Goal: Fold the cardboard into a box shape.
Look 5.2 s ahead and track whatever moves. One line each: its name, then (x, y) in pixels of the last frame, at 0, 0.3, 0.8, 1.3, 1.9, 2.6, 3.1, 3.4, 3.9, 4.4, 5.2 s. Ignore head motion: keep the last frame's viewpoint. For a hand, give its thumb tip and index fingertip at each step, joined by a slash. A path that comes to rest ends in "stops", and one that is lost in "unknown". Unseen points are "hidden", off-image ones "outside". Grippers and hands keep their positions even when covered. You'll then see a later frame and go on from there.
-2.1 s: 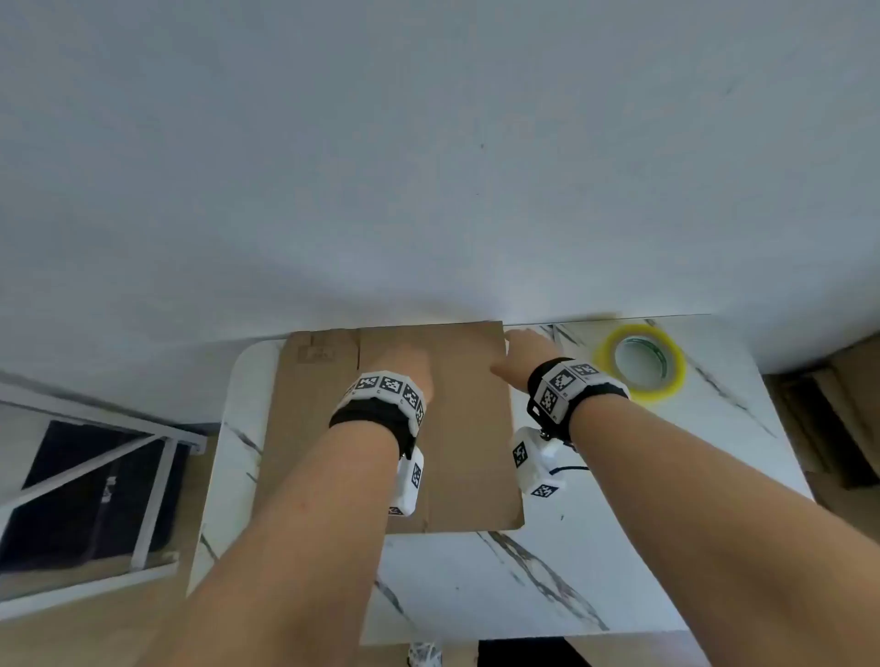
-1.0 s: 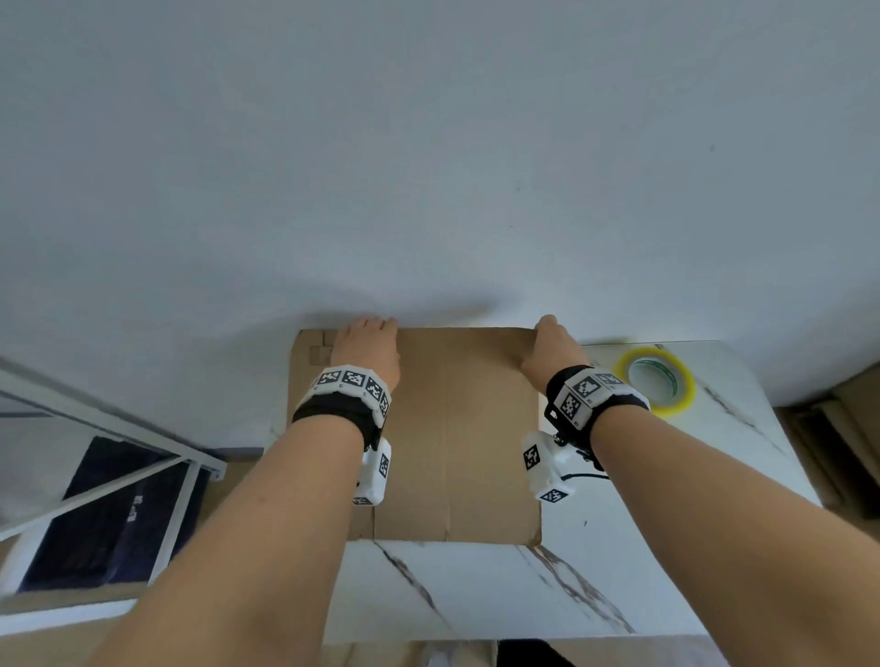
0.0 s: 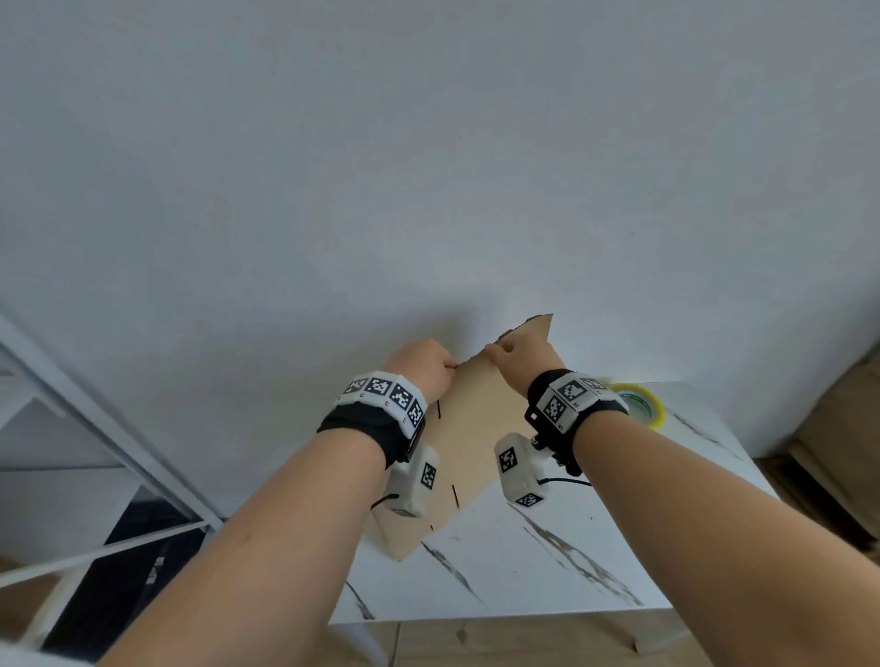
brown cardboard box: (454, 437) (464, 445) (473, 453) (477, 451) (490, 432) (501, 407) (503, 412) (499, 411) (497, 411) (505, 402) (499, 403)
left hand: (443, 372)/(450, 388) (468, 382)/(476, 382) (496, 397)/(469, 410) (472, 385)/(465, 381) (435, 373)/(461, 342) (447, 382)/(438, 371) (498, 372)/(492, 374) (503, 361)/(490, 376) (443, 373)/(391, 341) (444, 384)/(414, 345) (459, 389)/(456, 400)
right hand: (493, 343)/(505, 364) (499, 354)/(502, 374) (511, 365)/(521, 363) (524, 371)/(539, 375) (550, 378)/(542, 373) (557, 382)/(542, 371) (547, 364)/(543, 343) (559, 374)/(562, 366) (571, 368)/(588, 391) (588, 371)/(587, 378) (585, 379)/(571, 383)

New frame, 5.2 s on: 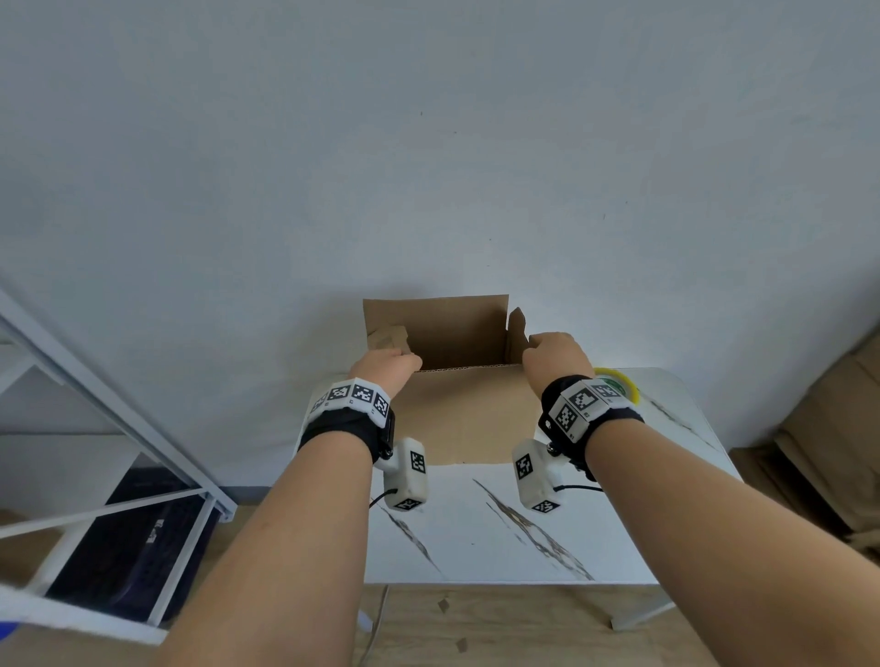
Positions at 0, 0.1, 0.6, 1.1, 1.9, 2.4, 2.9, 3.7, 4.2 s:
brown cardboard box: (454, 381) (455, 381) (452, 383) (453, 384) (456, 382) (459, 381) (462, 383) (465, 391) (468, 407)
left hand: (415, 367)/(412, 377) (417, 369)/(405, 377) (411, 378)/(402, 390) (396, 378)/(395, 392) (414, 367)/(381, 349) (410, 369)/(398, 349) (417, 375)/(388, 340) (417, 379)/(378, 333) (421, 380)/(386, 336)
right hand: (540, 360)/(526, 364) (540, 362)/(528, 365) (515, 357)/(510, 369) (478, 356)/(513, 392) (511, 362)/(527, 361) (511, 367)/(531, 360) (525, 345)/(506, 283) (515, 353)/(489, 316) (514, 358)/(499, 348)

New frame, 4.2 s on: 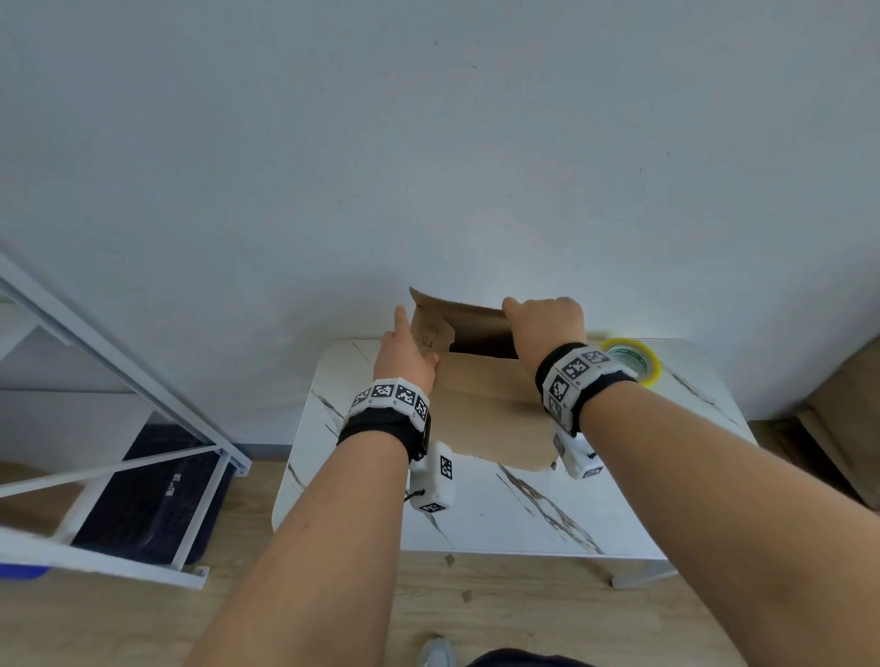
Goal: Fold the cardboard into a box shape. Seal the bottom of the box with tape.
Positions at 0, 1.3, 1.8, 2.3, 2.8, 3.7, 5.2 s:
brown cardboard box: (481, 381) (491, 368) (491, 371) (489, 369) (490, 366) (496, 352) (493, 344)
left hand: (432, 351)/(395, 303) (466, 349)/(437, 319) (470, 345)/(458, 316) (467, 343)/(456, 314) (466, 338)/(456, 311) (472, 327)/(461, 307) (601, 382)/(604, 359)
right hand: (533, 330)/(516, 319) (524, 340)/(552, 328) (500, 356)/(516, 318) (503, 361)/(517, 322) (514, 358)/(532, 319) (528, 342)/(536, 308) (651, 386)/(638, 368)

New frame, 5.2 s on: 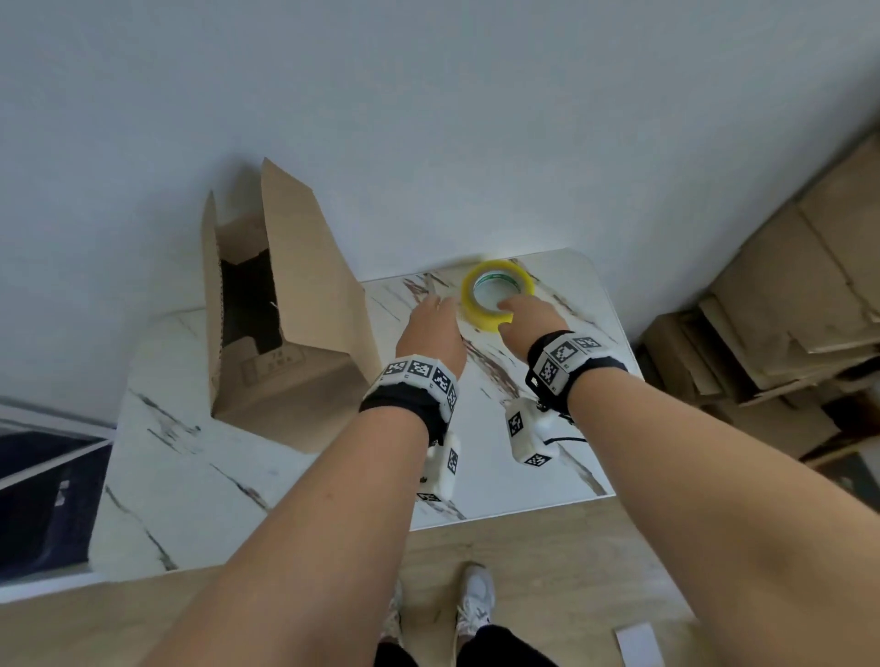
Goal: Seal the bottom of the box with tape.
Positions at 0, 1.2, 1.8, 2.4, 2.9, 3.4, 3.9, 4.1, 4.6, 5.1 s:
yellowish roll of packing tape: (496, 293) (502, 339) (473, 386) (469, 368) (463, 359) (475, 356) (469, 367) (469, 367) (473, 378) (490, 381)
left hand: (443, 332)/(451, 300) (430, 340)/(442, 311) (447, 354)/(445, 324) (460, 342)/(453, 288) (459, 315)/(469, 271) (465, 319)/(468, 263) (461, 327)/(476, 268) (467, 341)/(478, 270) (458, 333)/(462, 272) (488, 350)/(495, 276)
right hand: (511, 322)/(501, 300) (510, 361)/(508, 356) (490, 391)/(483, 366) (497, 357)/(493, 344) (497, 376)/(464, 338) (511, 348)/(491, 348) (497, 351)/(477, 356) (498, 344)/(489, 358) (498, 373)/(486, 384) (522, 349)/(510, 364)

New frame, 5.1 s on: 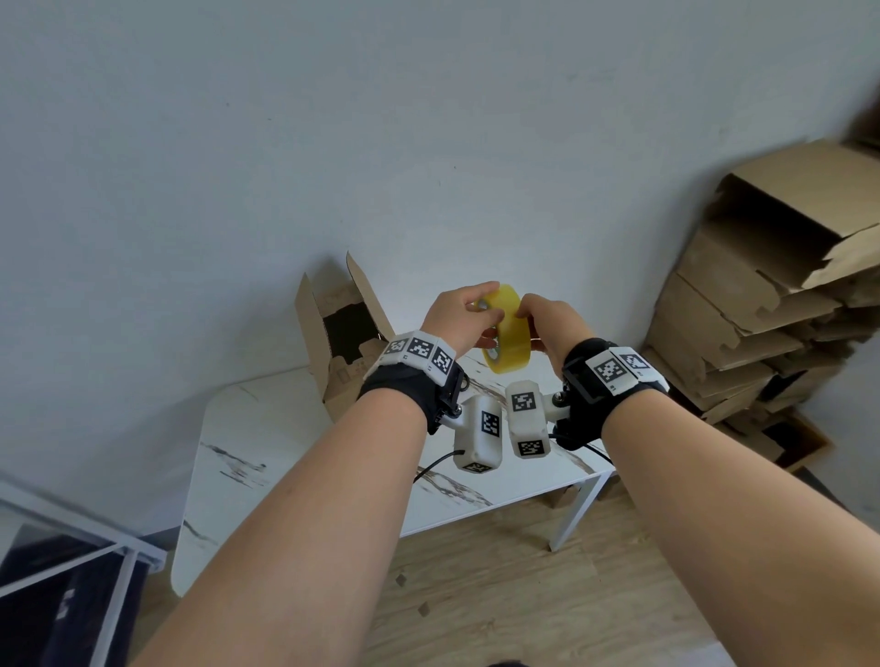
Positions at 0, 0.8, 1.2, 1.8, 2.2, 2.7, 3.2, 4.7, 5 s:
yellowish roll of packing tape: (505, 329) (500, 328) (503, 333) (495, 329) (506, 324) (498, 324) (495, 322) (508, 342) (521, 363)
left hand: (501, 316)/(498, 286) (489, 309)/(483, 288) (499, 325)/(498, 294) (485, 313)/(482, 290) (505, 317)/(506, 285) (494, 317)/(492, 283) (482, 310)/(477, 285) (462, 315)/(473, 321) (473, 305)/(487, 314)
right hand: (518, 314)/(512, 324) (515, 324)/(511, 332) (513, 320)/(505, 330) (514, 330)/(504, 332) (521, 315)/(516, 323) (517, 329)/(503, 326) (520, 339)/(493, 323) (500, 317)/(508, 304) (507, 316)/(502, 310)

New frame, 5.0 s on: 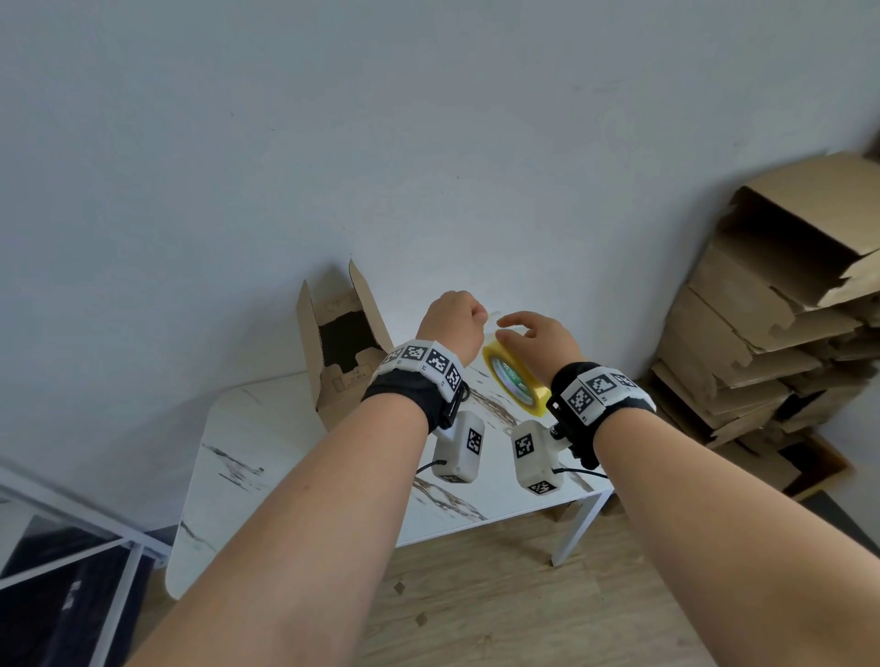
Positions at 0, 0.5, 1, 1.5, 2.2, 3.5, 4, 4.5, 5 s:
brown cardboard box: (348, 351) (348, 351) (362, 374) (352, 376) (351, 373) (345, 387) (344, 387) (343, 389) (335, 389)
yellowish roll of packing tape: (516, 378) (498, 348) (445, 322) (363, 293) (345, 320) (342, 329) (344, 325) (335, 333) (332, 333)
left hand: (469, 317)/(482, 327) (460, 274)/(464, 282) (319, 289)/(339, 264) (310, 330)/(325, 307) (324, 326)/(317, 313) (305, 338)/(293, 316) (302, 333)/(311, 319) (307, 340)/(315, 329) (290, 302)/(293, 306)
right hand: (503, 330)/(498, 323) (492, 290)/(486, 296) (438, 262)/(432, 271) (360, 234)/(365, 254) (338, 277)/(339, 287) (331, 289)/(334, 291) (331, 287)/(337, 288) (317, 299)/(325, 304) (321, 300)/(328, 294)

